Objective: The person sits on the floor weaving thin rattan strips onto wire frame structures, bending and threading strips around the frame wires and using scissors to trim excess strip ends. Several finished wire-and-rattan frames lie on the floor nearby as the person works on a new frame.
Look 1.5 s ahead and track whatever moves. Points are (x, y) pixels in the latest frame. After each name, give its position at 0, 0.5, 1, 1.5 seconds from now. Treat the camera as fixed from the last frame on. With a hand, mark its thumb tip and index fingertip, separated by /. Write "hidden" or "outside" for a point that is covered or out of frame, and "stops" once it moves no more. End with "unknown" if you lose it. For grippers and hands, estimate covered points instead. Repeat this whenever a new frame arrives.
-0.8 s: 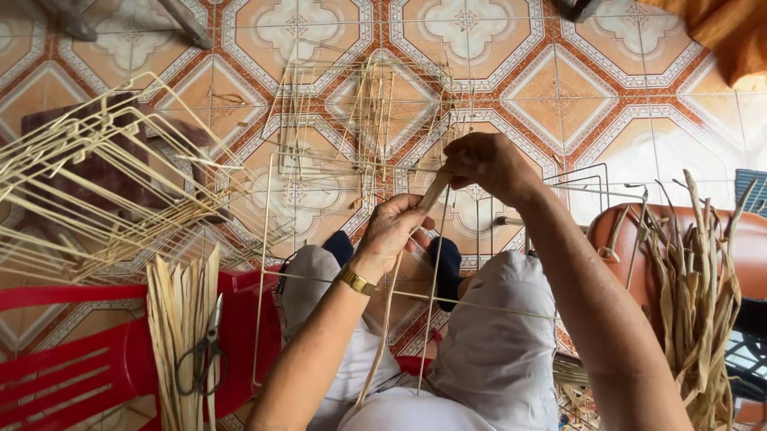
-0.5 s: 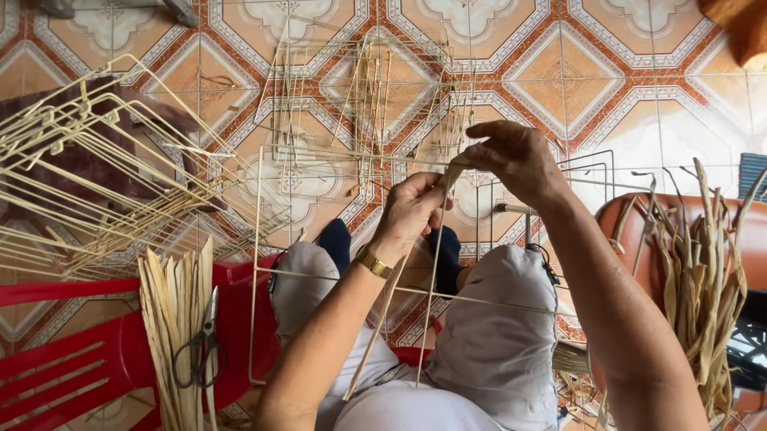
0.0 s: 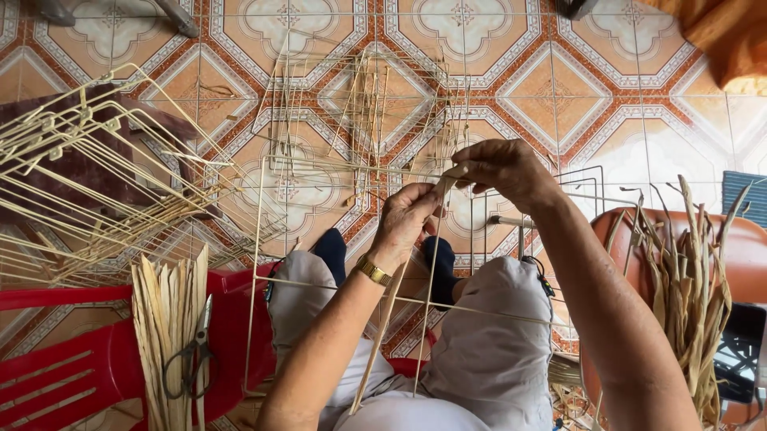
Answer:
dried rattan strip: (397, 278) (382, 273) (454, 223) (488, 274)
left hand: (435, 195)/(441, 196) (417, 205)/(419, 212) (472, 248)/(466, 256) (424, 190)/(432, 194)
right hand: (464, 164)/(458, 157) (448, 179)/(448, 177) (433, 197)/(425, 186) (434, 195)/(427, 184)

